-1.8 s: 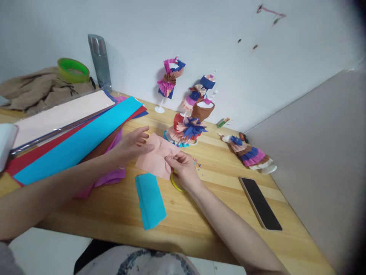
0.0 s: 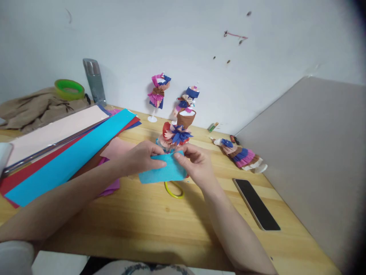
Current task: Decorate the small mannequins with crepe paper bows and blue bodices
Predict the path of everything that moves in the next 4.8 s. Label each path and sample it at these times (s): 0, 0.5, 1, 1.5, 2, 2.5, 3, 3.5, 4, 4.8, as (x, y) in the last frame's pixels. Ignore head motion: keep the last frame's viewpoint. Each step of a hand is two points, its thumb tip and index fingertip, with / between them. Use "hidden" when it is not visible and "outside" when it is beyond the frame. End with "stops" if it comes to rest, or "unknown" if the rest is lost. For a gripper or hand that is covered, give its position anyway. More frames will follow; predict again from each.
small turquoise crepe paper piece: (163, 170) (175, 153) (180, 151) (178, 150) (191, 140) (209, 110) (197, 113) (197, 116) (194, 117) (190, 116)
left hand: (164, 165)/(159, 169) (163, 144)/(159, 146) (164, 140)/(165, 136) (165, 142)/(165, 140) (171, 139)/(169, 145) (179, 107)/(185, 112) (166, 108)/(173, 112) (171, 112)/(173, 118) (170, 116)/(173, 121) (171, 111)/(170, 118)
right hand: (174, 155)/(176, 158) (195, 144)/(195, 149) (203, 142)/(200, 143) (198, 143)/(196, 146) (217, 132)/(213, 135) (234, 110)/(231, 115) (213, 127)/(212, 125) (214, 127)/(212, 126) (211, 124)/(210, 124) (205, 120)/(204, 125)

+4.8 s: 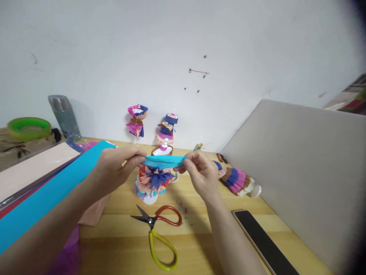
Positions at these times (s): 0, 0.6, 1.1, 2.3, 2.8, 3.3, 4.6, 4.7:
small turquoise crepe paper piece: (164, 161) (161, 160) (160, 160) (187, 171) (169, 200) (164, 205) (178, 182) (178, 177)
mannequin with brown bodice and ruffled skirt with blue bow: (157, 176) (157, 176) (157, 176) (157, 176) (155, 176) (151, 176) (159, 162) (157, 192)
left hand: (142, 155)/(143, 161) (142, 155)/(147, 153) (142, 156)/(144, 156) (142, 149)/(145, 151) (147, 153)/(152, 156) (155, 145)/(157, 150) (155, 178)/(161, 149) (152, 173)/(159, 148)
right hand: (184, 158)/(184, 163) (181, 156)/(182, 161) (178, 161)/(179, 153) (202, 161)/(201, 164) (184, 187)/(178, 186) (177, 193)/(173, 193) (210, 184)/(199, 174) (209, 181)/(202, 179)

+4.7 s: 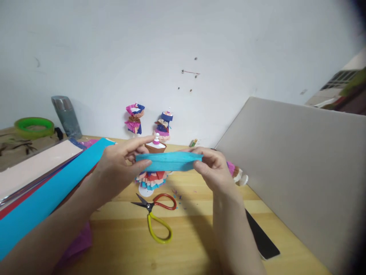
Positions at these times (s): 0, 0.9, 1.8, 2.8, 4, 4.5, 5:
small turquoise crepe paper piece: (169, 161) (168, 169) (166, 147) (154, 155) (152, 153) (153, 154) (155, 158)
mannequin with brown bodice and ruffled skirt with blue bow: (153, 175) (150, 167) stops
left hand: (148, 159)/(153, 139) (143, 153)/(150, 154) (148, 134)/(152, 140) (132, 136)/(135, 142) (132, 138)/(137, 143) (136, 139)/(140, 144) (139, 140)/(144, 145)
right hand: (191, 162)/(188, 162) (203, 156)/(189, 159) (195, 151)/(192, 147) (175, 164)/(170, 166) (172, 163)/(168, 166) (170, 160)/(170, 166) (170, 166)/(172, 172)

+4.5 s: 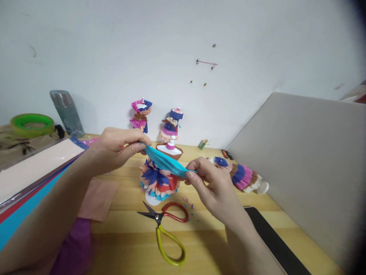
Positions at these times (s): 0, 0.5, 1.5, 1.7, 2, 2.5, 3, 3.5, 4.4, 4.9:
left hand: (146, 143)/(151, 149) (149, 144)/(155, 150) (149, 144)/(153, 148) (150, 143)/(151, 148) (148, 145)/(152, 147) (150, 147)/(151, 151) (148, 150)/(147, 151) (143, 155)/(144, 157) (148, 151)/(149, 153) (154, 149)/(156, 149)
right hand: (188, 171)/(188, 178) (187, 178)/(189, 185) (188, 175)/(190, 184) (192, 170)/(193, 179) (193, 160)/(192, 166) (188, 155)/(188, 155) (190, 151)/(189, 154) (186, 158)/(185, 162) (188, 153)/(187, 156) (181, 154)/(181, 153)

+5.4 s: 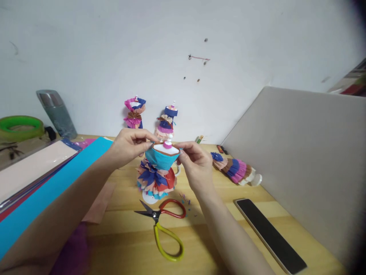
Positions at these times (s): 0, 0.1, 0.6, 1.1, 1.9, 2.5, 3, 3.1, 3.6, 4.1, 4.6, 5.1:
left hand: (153, 143)/(158, 144) (155, 143)/(160, 144) (151, 142)/(155, 142) (153, 143)/(157, 144) (157, 145)/(157, 143) (161, 145)/(157, 144) (158, 144)/(157, 144) (158, 144)/(157, 144) (163, 146)/(157, 145) (162, 149)/(158, 147) (151, 151)/(153, 147) (155, 148)/(155, 144)

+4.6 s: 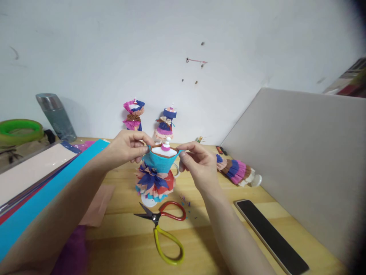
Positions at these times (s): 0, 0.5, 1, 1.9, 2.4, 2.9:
small turquoise crepe paper piece: (162, 162) (162, 162) (163, 161) (167, 171) (158, 180) (148, 198)
mannequin with brown bodice and ruffled skirt with blue bow: (157, 176) (157, 176) (157, 175) (162, 180) (161, 187) (151, 201)
left hand: (150, 153)/(151, 150) (154, 151)/(153, 146) (161, 149)/(156, 147) (166, 162)/(166, 147) (155, 165)/(167, 140) (139, 180)/(157, 166)
right hand: (178, 152)/(178, 151) (175, 152)/(175, 150) (173, 152)/(172, 150) (176, 156)/(175, 154) (168, 167)/(165, 169) (154, 195)/(153, 208)

